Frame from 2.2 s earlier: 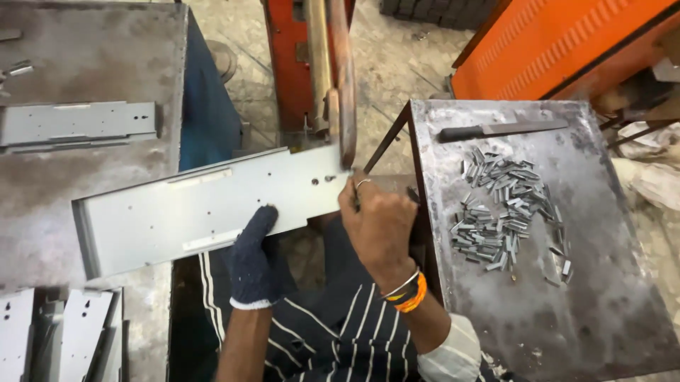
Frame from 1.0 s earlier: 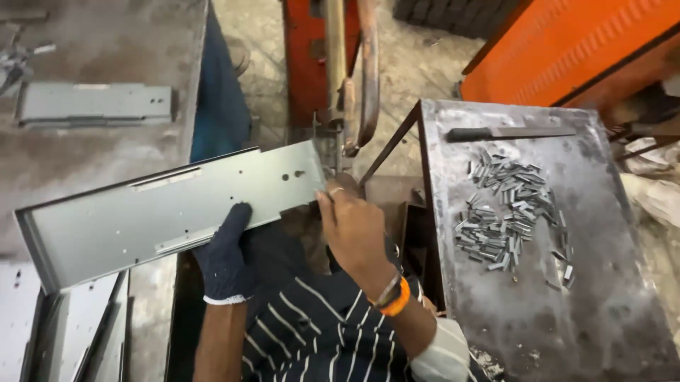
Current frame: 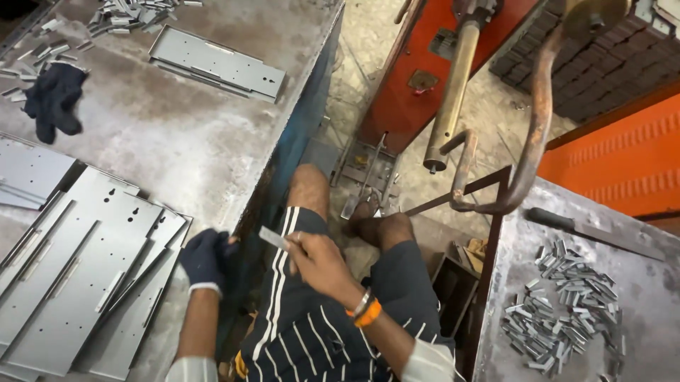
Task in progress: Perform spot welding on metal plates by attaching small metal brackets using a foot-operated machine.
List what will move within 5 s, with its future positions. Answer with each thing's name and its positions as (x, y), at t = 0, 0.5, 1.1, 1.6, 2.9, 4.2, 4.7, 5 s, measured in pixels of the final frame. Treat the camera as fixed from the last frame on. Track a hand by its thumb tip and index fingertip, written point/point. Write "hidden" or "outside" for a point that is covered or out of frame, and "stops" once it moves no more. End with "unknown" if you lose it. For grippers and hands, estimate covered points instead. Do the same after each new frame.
long grey metal plate: (218, 62) (218, 62) (208, 76) (219, 139) (355, 224) (387, 239) (379, 235) (371, 239)
thin flat metal strip tool: (275, 239) (278, 173) (276, 168) (282, 160) (495, 284) (444, 267) (465, 257) (435, 259)
left hand: (215, 234)/(213, 230) (246, 140)/(230, 127) (229, 100)/(225, 111) (225, 163)/(219, 174) (360, 250)/(365, 240) (399, 279)/(409, 260) (398, 259)/(397, 249) (387, 267)/(397, 255)
right hand: (287, 244)/(283, 248) (279, 183)/(276, 180) (279, 177)/(279, 175) (285, 170)/(283, 169) (483, 283)/(481, 288) (446, 272)/(452, 266) (478, 266)/(474, 260) (438, 276)/(443, 256)

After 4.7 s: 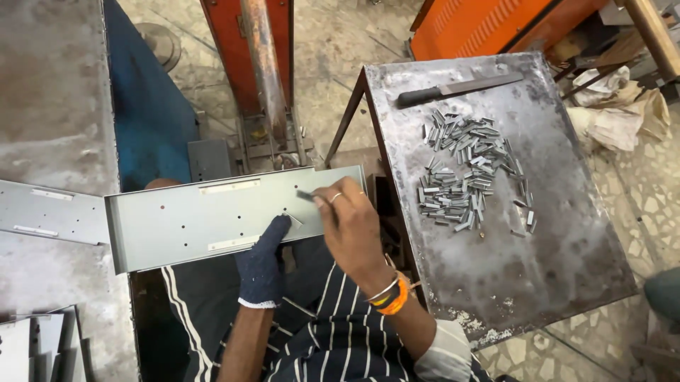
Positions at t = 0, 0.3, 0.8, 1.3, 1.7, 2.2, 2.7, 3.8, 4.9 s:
long grey metal plate: (234, 218) (229, 225) (205, 232) (152, 240) (111, 228) (111, 230) (107, 229) (102, 209) outside
thin flat metal strip tool: (307, 196) (279, 214) (300, 196) (322, 177) (299, 172) (304, 177) (304, 178) (300, 169) (189, 291)
left hand: (280, 225)/(279, 215) (278, 237)/(280, 221) (264, 248)/(263, 225) (250, 250)/(245, 229) (205, 220)/(209, 201) (219, 211)/(224, 193) (221, 219)/(228, 198) (200, 198)/(209, 182) (155, 314)/(127, 317)
right hand: (321, 198)/(319, 194) (291, 228)/(285, 208) (344, 190)/(362, 180) (319, 186)/(323, 170) (291, 170)/(295, 155) (294, 173)/(299, 159) (295, 172)/(302, 157) (295, 179)/(299, 154) (202, 298)/(223, 302)

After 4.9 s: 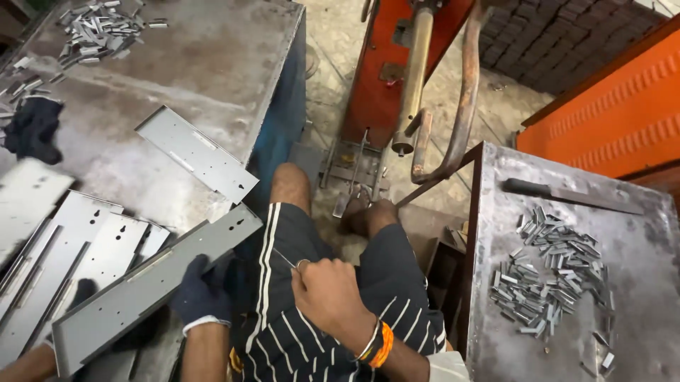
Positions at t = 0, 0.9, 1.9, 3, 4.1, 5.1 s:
long grey metal plate: (159, 289) (67, 282) (67, 282) hidden hidden hidden
long grey metal plate: (197, 154) (197, 154) (223, 153) (417, 219) (410, 230) (358, 224)
thin flat metal strip tool: (286, 260) (299, 242) (348, 224) (484, 266) (399, 235) (455, 229)
left hand: (228, 268)/(207, 260) (189, 198)/(187, 202) (209, 179)/(211, 161) (355, 245)/(358, 223) (375, 241)/(368, 225) (344, 254)/(347, 238)
right hand: (294, 271)/(307, 282) (309, 253)/(317, 260) (356, 236)/(361, 243) (477, 268)/(487, 268) (409, 245)/(409, 235) (452, 231)/(454, 228)

